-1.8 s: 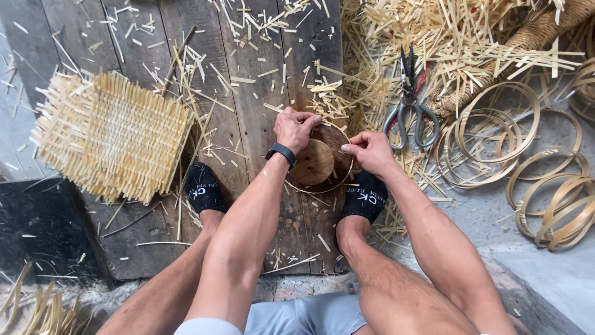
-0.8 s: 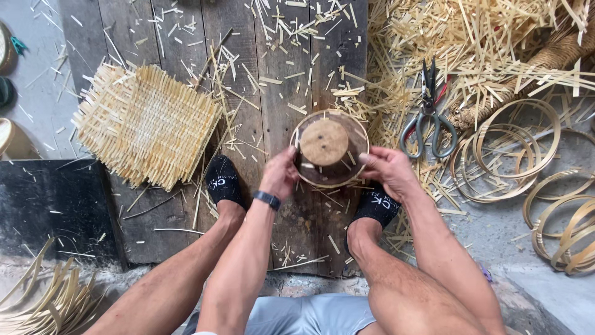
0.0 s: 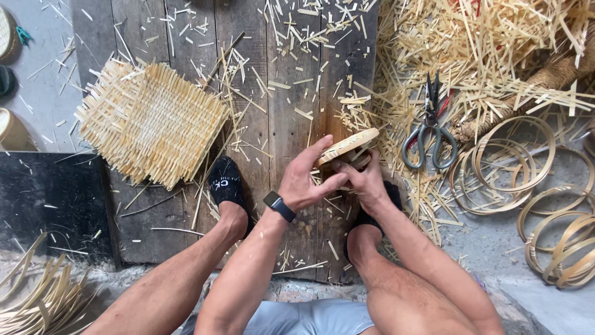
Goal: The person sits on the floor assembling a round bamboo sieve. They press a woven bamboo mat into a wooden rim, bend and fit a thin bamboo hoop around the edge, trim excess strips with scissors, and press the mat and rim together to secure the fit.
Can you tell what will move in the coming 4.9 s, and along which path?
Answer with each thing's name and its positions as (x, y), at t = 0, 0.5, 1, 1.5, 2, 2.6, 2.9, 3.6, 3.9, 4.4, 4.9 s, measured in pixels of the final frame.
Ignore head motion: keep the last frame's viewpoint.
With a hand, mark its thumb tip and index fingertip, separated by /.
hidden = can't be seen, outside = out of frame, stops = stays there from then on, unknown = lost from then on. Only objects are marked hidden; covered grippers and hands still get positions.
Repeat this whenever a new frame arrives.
dark round wooden mold with knob: (350, 160) (350, 151) (391, 178) (349, 159) (348, 148) (324, 140) (324, 140) hidden hidden hidden hidden
round woven bamboo sieve: (348, 146) (346, 132) (249, 49) (233, 25) stops
square woven bamboo mat: (167, 125) (167, 125) (167, 125) (167, 125) (162, 113) (89, 97) (143, 132) (323, 140) (322, 144) stops
left hand: (338, 176)/(326, 138) (332, 142)/(333, 128) (232, 78)/(243, 74) (241, 90)/(220, 77) (194, 133)/(191, 124) (84, 133)/(77, 135) (133, 166)/(123, 166) (315, 185)/(325, 180) (321, 191)/(315, 173) (290, 150)/(283, 147) (288, 150)/(279, 144)
right hand: (337, 162)/(356, 144) (344, 165)/(357, 141) (410, 193)/(396, 176) (364, 172)/(361, 159) (374, 163)/(365, 160) (370, 169)/(365, 165) (370, 167)/(364, 164) (387, 135)/(368, 136) (354, 144)/(359, 136) (354, 147)/(366, 133) (354, 151)/(363, 139)

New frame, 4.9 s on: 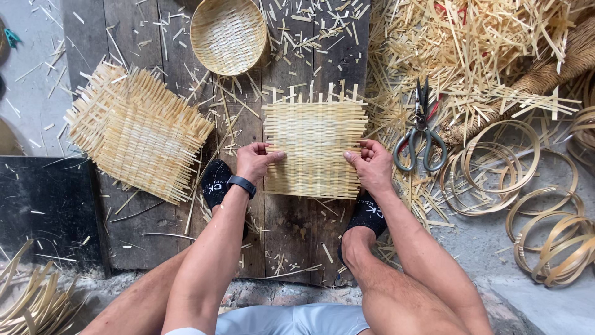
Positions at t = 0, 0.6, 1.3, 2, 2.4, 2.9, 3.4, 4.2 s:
thin bamboo hoop: (501, 156) (507, 161) outside (363, 287) (318, 196) (312, 186) (317, 179) (314, 149)
left hand: (282, 153)/(273, 148) (256, 149)/(236, 134) (395, 216)/(399, 201) (286, 144)/(307, 189) (251, 121)/(267, 135) (272, 118)/(266, 131) (269, 121)/(281, 132) (282, 139)/(278, 134)
right hand: (347, 154)/(355, 143) (462, 161)/(481, 157) (435, 216)/(445, 204) (311, 204)/(313, 192) (400, 124)/(375, 137) (380, 128)/(369, 154) (370, 139)/(359, 135) (355, 140)/(356, 127)

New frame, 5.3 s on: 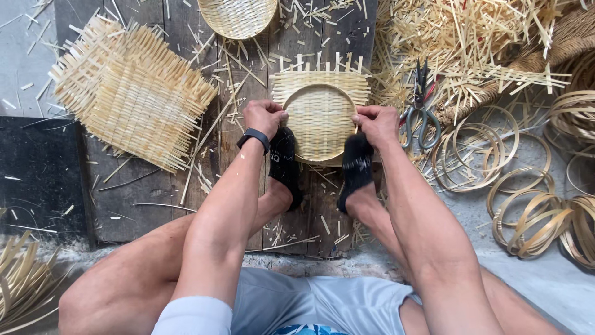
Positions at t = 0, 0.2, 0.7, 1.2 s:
left hand: (284, 114)/(280, 109) (283, 116)/(280, 110) (321, 92)/(322, 89) (317, 92)/(316, 92)
right hand: (355, 117)/(357, 109) (353, 118)/(354, 110) (295, 164)/(295, 124) (325, 94)/(327, 90)

